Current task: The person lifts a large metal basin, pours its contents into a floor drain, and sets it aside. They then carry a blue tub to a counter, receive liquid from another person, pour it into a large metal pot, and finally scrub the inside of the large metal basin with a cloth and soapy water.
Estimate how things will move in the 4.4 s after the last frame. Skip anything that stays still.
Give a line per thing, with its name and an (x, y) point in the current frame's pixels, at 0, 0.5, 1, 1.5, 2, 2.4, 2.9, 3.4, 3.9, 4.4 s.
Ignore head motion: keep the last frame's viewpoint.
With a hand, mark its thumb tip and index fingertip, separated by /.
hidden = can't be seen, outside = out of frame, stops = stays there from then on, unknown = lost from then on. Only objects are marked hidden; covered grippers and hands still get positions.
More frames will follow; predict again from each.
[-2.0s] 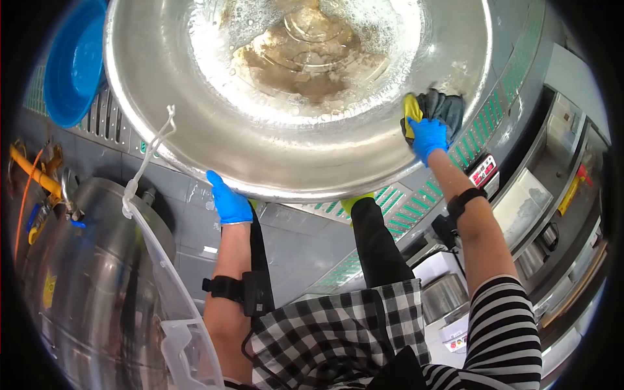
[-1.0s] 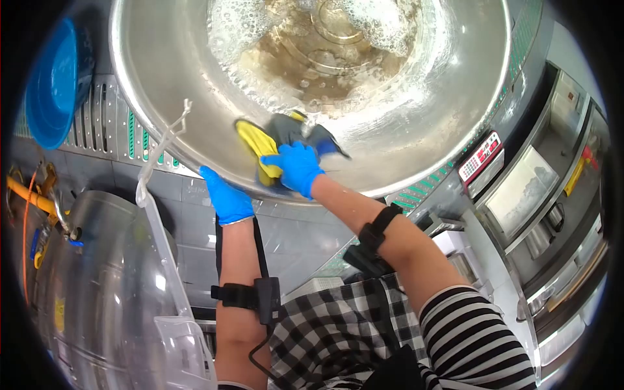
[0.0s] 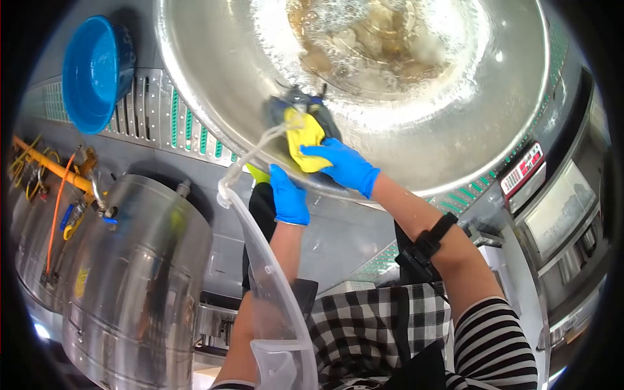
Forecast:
large metal basin: (359, 54) (370, 47) (367, 53) (366, 55) (369, 41) (374, 36) (369, 38) (381, 44) (369, 34) (382, 62)
yellow and gray cloth: (305, 138) (297, 130) (316, 141) (284, 129) (428, 52) (372, 30) (247, 61) (343, 164) (219, 47) (334, 148)
gray and blue cloth: (304, 107) (323, 93) (323, 101) (303, 89) (388, 84) stops
left hand: (272, 166)/(286, 153) (307, 166)/(298, 166) (316, 172)/(306, 174) (312, 172)/(303, 173) (301, 165)/(298, 164) (303, 162)/(289, 160) (243, 161)/(269, 147) (249, 170)/(279, 156) (253, 169)/(289, 159) (277, 154)/(283, 148)
right hand: (319, 163)/(302, 150) (309, 154)/(298, 141) (328, 154)/(319, 148) (307, 154)/(299, 143) (436, 57)/(444, 52) (335, 59)/(336, 38) (219, 117)/(236, 71) (318, 204)/(314, 161) (206, 95)/(227, 57) (315, 193)/(321, 157)

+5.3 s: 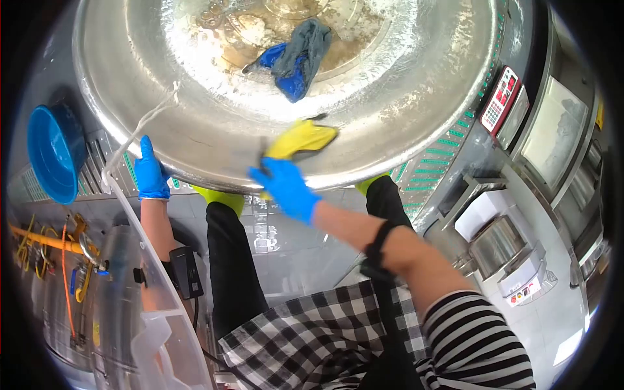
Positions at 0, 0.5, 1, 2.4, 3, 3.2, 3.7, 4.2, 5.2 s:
large metal basin: (288, 44) (289, 49) (246, 49) (200, 37) (155, 64) (149, 66) (205, 64) (236, 63) (241, 69)
yellow and gray cloth: (295, 144) (368, 136) (229, 144) (156, 63) (100, 162) (168, 175) (146, 162) (335, 128) (367, 100)
gray and blue cloth: (296, 58) (296, 58) (296, 58) (177, 99) (126, 173) (191, 192) (177, 181) (365, 152) (383, 126)
left hand: (146, 136)/(156, 134) (110, 95)/(106, 98) (180, 186)/(192, 174) (179, 187)/(184, 190) (137, 220)/(145, 187) (131, 227)/(143, 189) (152, 188)/(167, 173) (138, 172)/(146, 169) (117, 176)/(130, 174)
right hand: (260, 182)/(264, 169) (384, 161)/(374, 154) (223, 193)/(212, 180) (180, 93)/(168, 73) (116, 201)/(120, 170) (182, 219)/(181, 188) (179, 221)/(180, 177) (375, 143)/(368, 130) (384, 122)/(383, 112)

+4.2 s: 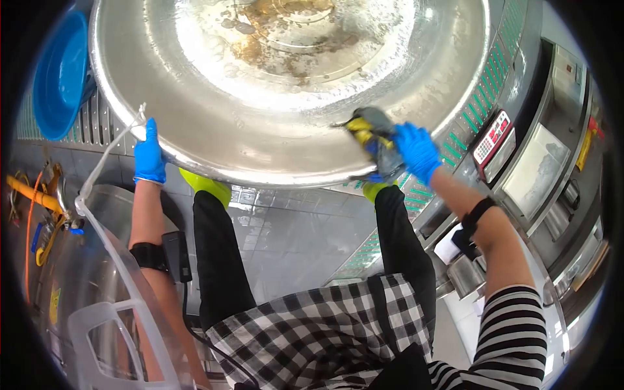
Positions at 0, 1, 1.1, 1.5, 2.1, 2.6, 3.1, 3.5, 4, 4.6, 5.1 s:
large metal basin: (291, 44) (280, 54) (284, 49) (273, 52) (283, 45) (282, 53) (308, 56) (317, 49) (313, 38) stops
yellow and gray cloth: (365, 129) (400, 110) (390, 118) (294, 155) (350, 134) (413, 101) (295, 147) outside (218, 99) (397, 16) (323, 118)
gray and blue cloth: (386, 156) (408, 135) (395, 142) (307, 173) (360, 157) (427, 125) (302, 192) (178, 15) (237, 110) (352, 34) (304, 144)
left hand: (150, 120)/(157, 123) (125, 117)/(137, 124) (160, 141)/(174, 139) (194, 169)/(200, 169) (255, 168)/(264, 164) (140, 132)/(143, 137) (188, 159)/(194, 156) (203, 162)/(203, 164) (200, 161)/(203, 161) (196, 161)/(200, 163) (172, 145)/(186, 141)
right hand: (399, 148)/(395, 136) (411, 131)/(411, 123) (398, 139)/(398, 134) (336, 172)/(332, 166) (369, 156)/(366, 151) (434, 124)/(432, 117) (303, 194)/(292, 171) (186, 1)/outside (251, 121)/(242, 110) (361, 48)/(384, 39) (322, 158)/(319, 150)

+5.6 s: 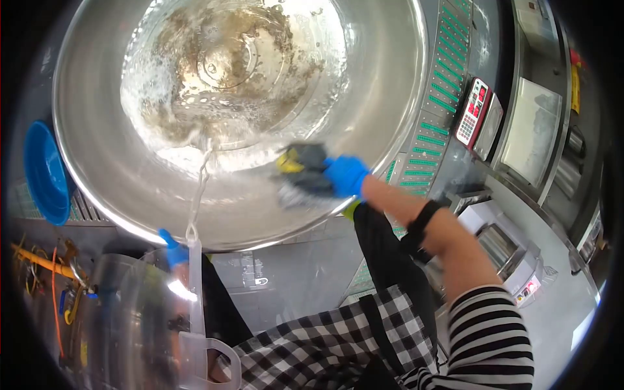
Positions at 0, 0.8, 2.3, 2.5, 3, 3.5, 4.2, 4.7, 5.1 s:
large metal basin: (239, 80) (244, 58) (231, 80) (213, 84) stops
yellow and gray cloth: (293, 161) (275, 160) (326, 99) (292, 93) (231, 112) (205, 203) (224, 129) (162, 216) (143, 236)
gray and blue cloth: (312, 177) (291, 180) (311, 130) (248, 109) (129, 181) stops
left hand: (161, 222)/(177, 215) (151, 200)/(165, 194) (154, 233)/(151, 231) (205, 238)/(198, 227) (190, 225)/(201, 219) (202, 214)/(210, 199) (178, 225)/(176, 207) (148, 225)/(163, 217) (122, 244)/(127, 229)
right hand: (331, 185)/(330, 172) (325, 177)/(322, 169) (317, 148)/(322, 134) (270, 154)/(270, 134) (232, 120)/(240, 104) (197, 237)/(212, 238) (225, 134)/(236, 122) (166, 214)/(162, 206) (146, 230)/(157, 189)

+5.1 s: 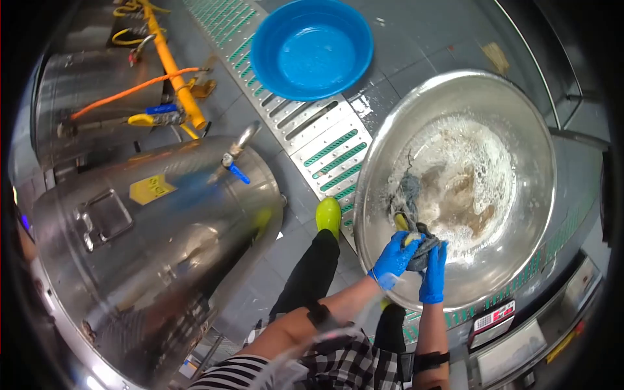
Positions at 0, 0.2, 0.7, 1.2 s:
large metal basin: (456, 190) (454, 191) (454, 189) (469, 120)
yellow and gray cloth: (419, 248) (394, 222) (379, 204) (382, 180)
left hand: (416, 241)/(416, 233) (395, 220)/(396, 210) (377, 203)/(382, 194) (377, 188)/(380, 175)
right hand: (431, 252)/(442, 240) (410, 277)/(402, 279) (415, 300)/(410, 297) (412, 228)/(395, 225)

